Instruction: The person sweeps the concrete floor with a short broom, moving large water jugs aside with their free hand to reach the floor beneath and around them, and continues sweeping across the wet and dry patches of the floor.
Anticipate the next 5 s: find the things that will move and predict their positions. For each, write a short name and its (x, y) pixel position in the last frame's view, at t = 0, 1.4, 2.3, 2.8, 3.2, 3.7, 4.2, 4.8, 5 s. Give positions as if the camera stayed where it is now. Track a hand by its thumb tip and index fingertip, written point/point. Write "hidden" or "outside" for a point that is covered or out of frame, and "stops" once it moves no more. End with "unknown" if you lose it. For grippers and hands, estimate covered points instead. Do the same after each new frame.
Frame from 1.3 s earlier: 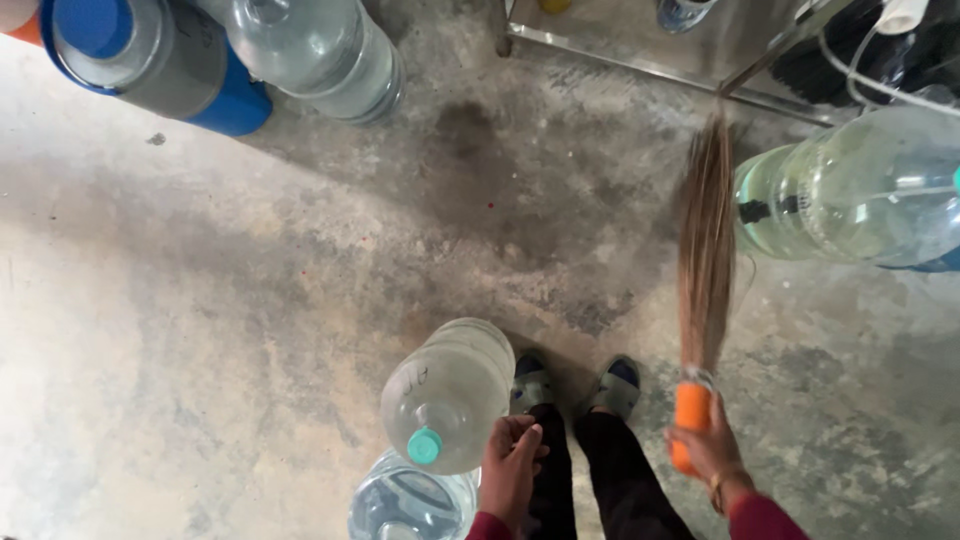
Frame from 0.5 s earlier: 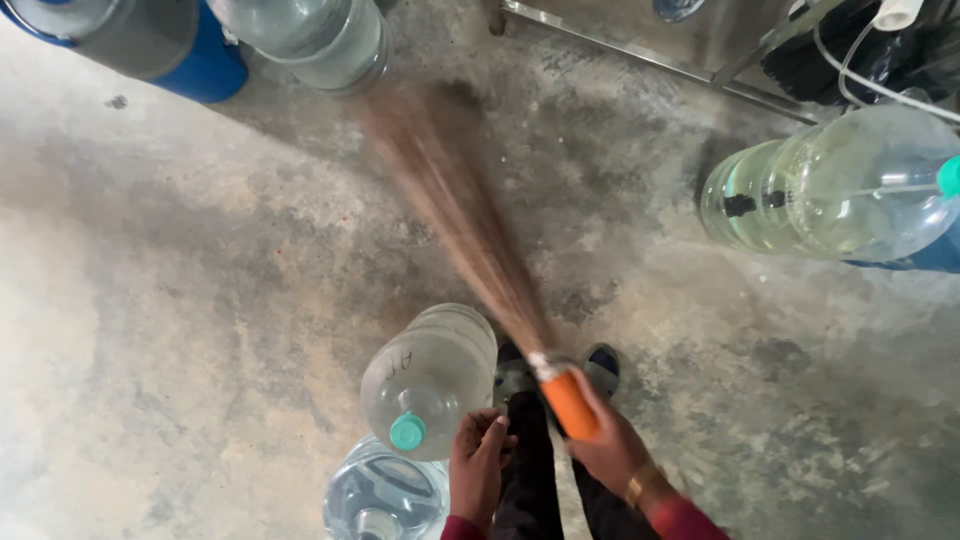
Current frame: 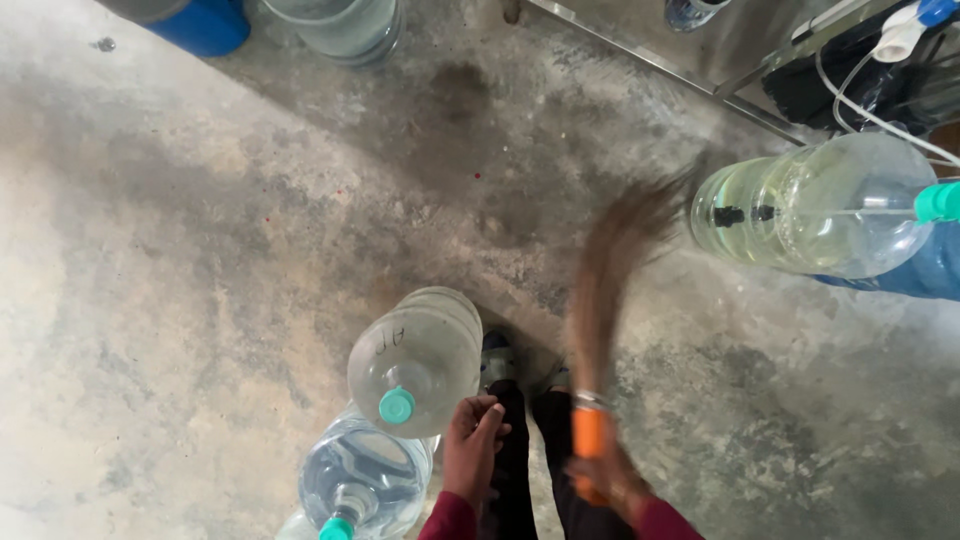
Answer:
short straw broom with orange handle: (594, 342) (492, 183) (435, 172) outside (234, 221) (42, 38) outside (166, 405) (180, 407)
left hand: (497, 407)/(496, 402) (523, 220)/(519, 215) (392, 264)/(396, 262) (360, 372)/(367, 363) (273, 297)/(283, 297) (277, 294)/(291, 295) (175, 257)/(195, 259) (129, 424)/(143, 416) (176, 477)/(192, 465)
right hand: (563, 455)/(584, 418) (629, 263)/(593, 190) (419, 212)/(433, 220) (119, 153)/(91, 139) (321, 125)/(293, 121) (73, 5)/outside (41, 72)/outside (193, 306)/(188, 328) (184, 325)/(195, 335)

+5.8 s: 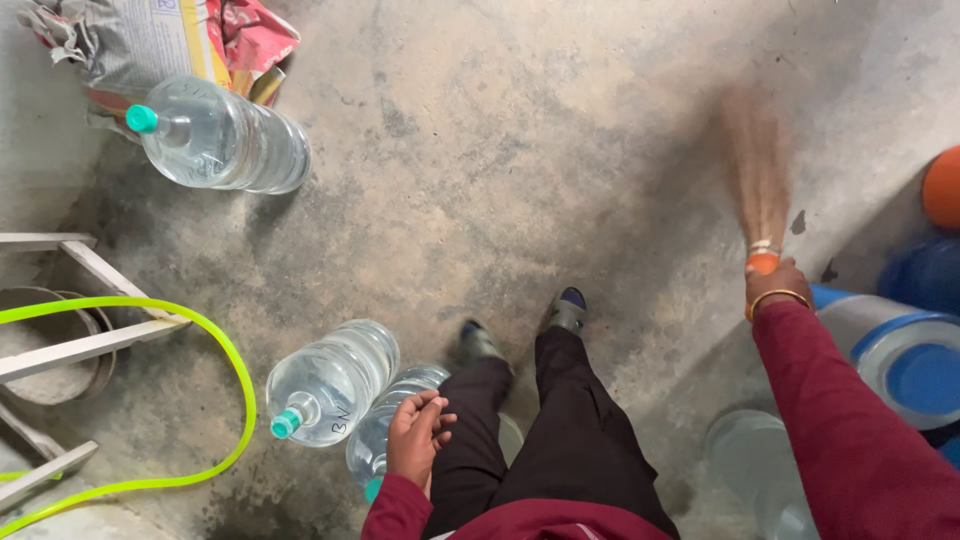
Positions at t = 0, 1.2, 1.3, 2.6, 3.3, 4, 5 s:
short straw broom with orange handle: (761, 202) (554, 174) (597, 144) (686, 135) (364, 261) outside outside
left hand: (434, 403)/(436, 395) (364, 358)/(369, 354) (370, 351)/(375, 347) (384, 308)/(388, 302) (329, 271)/(332, 266) (295, 213)/(300, 213) (244, 77)/(252, 77)
right hand: (735, 257)/(782, 252) (568, 245)/(598, 253) (590, 226)/(617, 207) (645, 240)/(690, 204) (427, 316)/(412, 290) (505, 86)/(530, 64) (459, 46)/(499, 38)

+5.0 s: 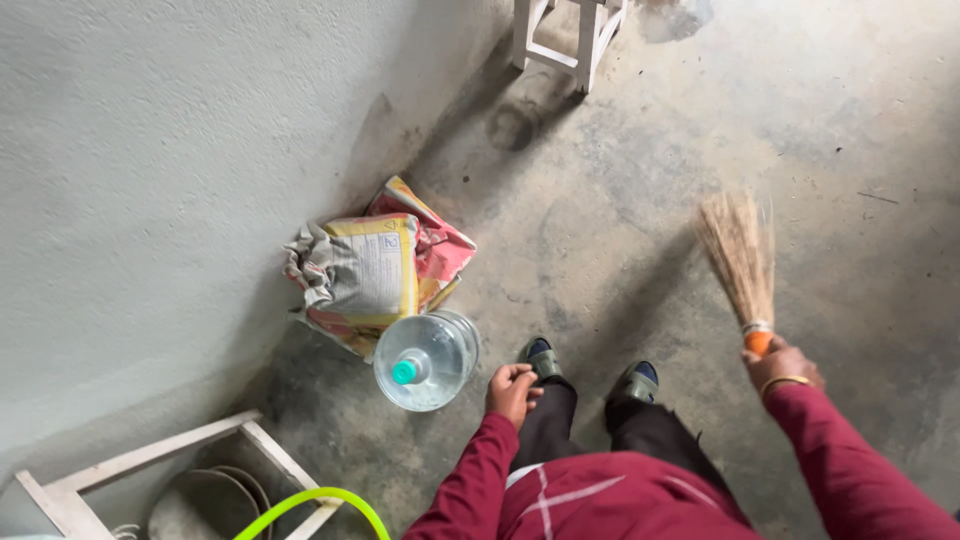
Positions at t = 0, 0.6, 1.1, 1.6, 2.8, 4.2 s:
short straw broom with orange handle: (747, 282) (543, 235) (484, 181) (511, 201) (449, 173) (535, 221)
left hand: (535, 366)/(534, 359) (580, 272)/(597, 290) (529, 248)/(491, 234) (546, 258)/(505, 234) (473, 244)/(442, 219) (469, 210)/(474, 208)
right hand: (732, 348)/(761, 335) (579, 298)/(579, 303) (584, 270)/(590, 267) (617, 330)/(626, 335) (584, 320)/(594, 321) (546, 263)/(548, 250)

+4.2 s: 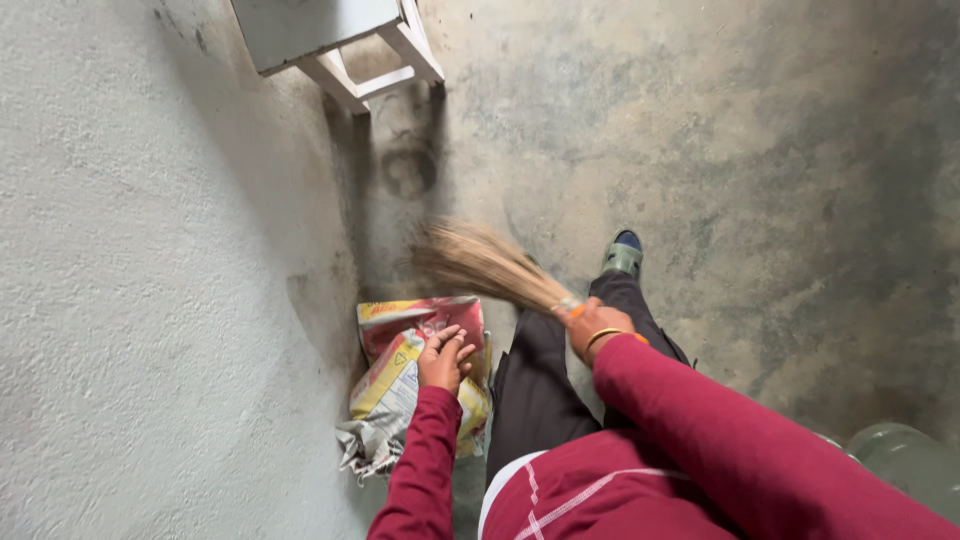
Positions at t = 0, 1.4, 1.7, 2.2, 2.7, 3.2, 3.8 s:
short straw broom with orange handle: (525, 282) (636, 151) (846, 70) (705, 299) (857, 206) (882, 261) (893, 357)
left hand: (461, 325)/(461, 315) (454, 348)/(452, 340) (517, 271)/(515, 261) (591, 233)/(589, 225) (617, 197)/(611, 190) (750, 68)/(746, 67) (907, 158)/(897, 158)
right hand: (572, 317)/(559, 296) (646, 207)/(659, 195) (788, 195)/(855, 131) (725, 407)/(735, 361) (836, 297)/(864, 262) (819, 303)/(857, 316) (836, 354)/(836, 384)

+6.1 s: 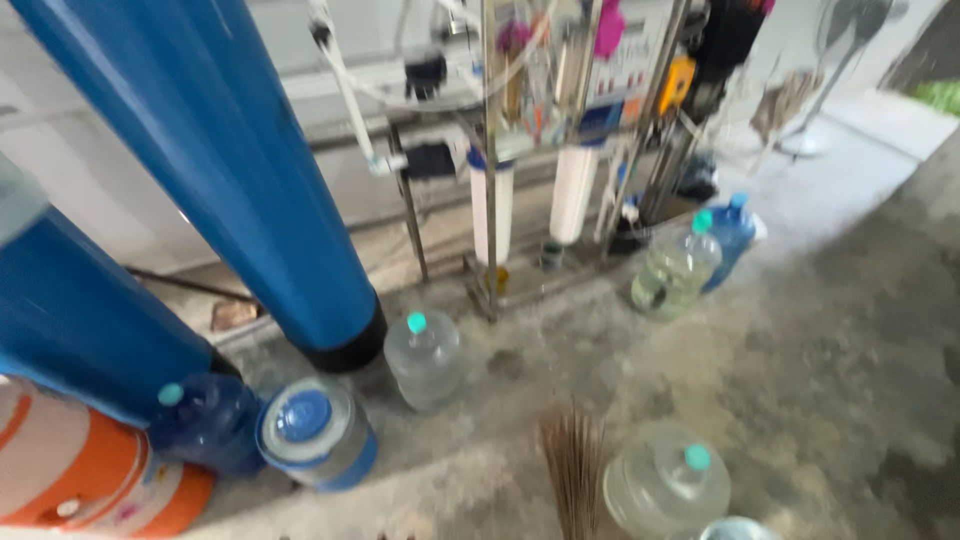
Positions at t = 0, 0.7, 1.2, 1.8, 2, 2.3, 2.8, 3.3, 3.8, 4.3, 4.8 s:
short straw broom with orange handle: (578, 503) outside outside outside outside outside outside outside outside outside outside
left hand: (438, 538)/(407, 504) outside outside outside outside outside outside outside outside outside outside
right hand: (534, 510)/(562, 493) outside outside outside outside outside outside outside outside outside outside

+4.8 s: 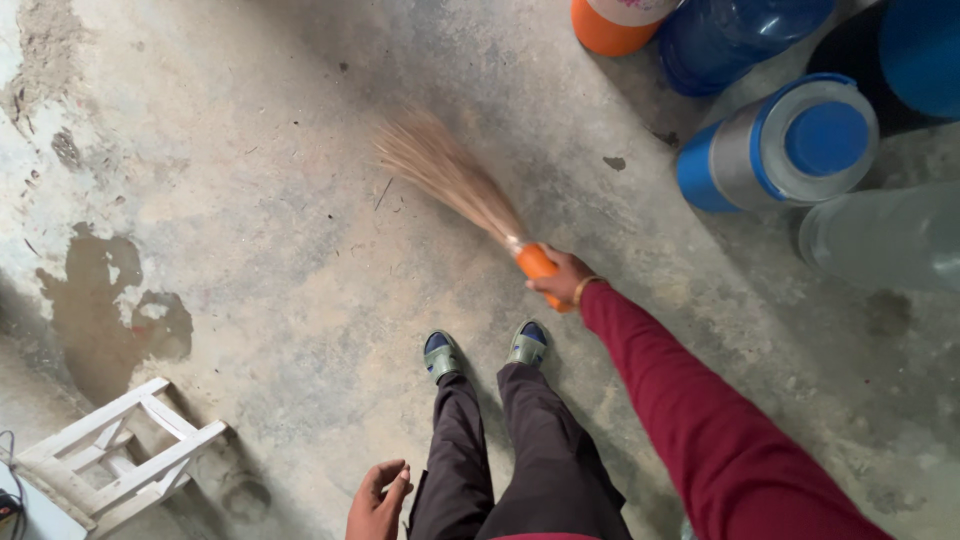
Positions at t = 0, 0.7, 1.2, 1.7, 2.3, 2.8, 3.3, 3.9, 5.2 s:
short straw broom with orange handle: (485, 210) (634, 345) (381, 279) (551, 285) (375, 333) (420, 240) (435, 324) (355, 177) (471, 268)
left hand: (406, 466)/(405, 458) (436, 429)/(436, 421) (392, 459)/(393, 450) (419, 390)/(420, 381) (363, 449)/(367, 441) (389, 398)/(393, 390) (375, 417)/(379, 411) (374, 402)/(378, 395) (391, 396)/(396, 388)
right hand: (511, 282)/(525, 234) (595, 411)/(612, 391) (380, 336)/(391, 317) (555, 367)/(564, 347) (384, 365)/(392, 365) (530, 368)/(507, 281) (529, 320)/(511, 302) (429, 282)/(446, 237) (497, 352)/(507, 324)

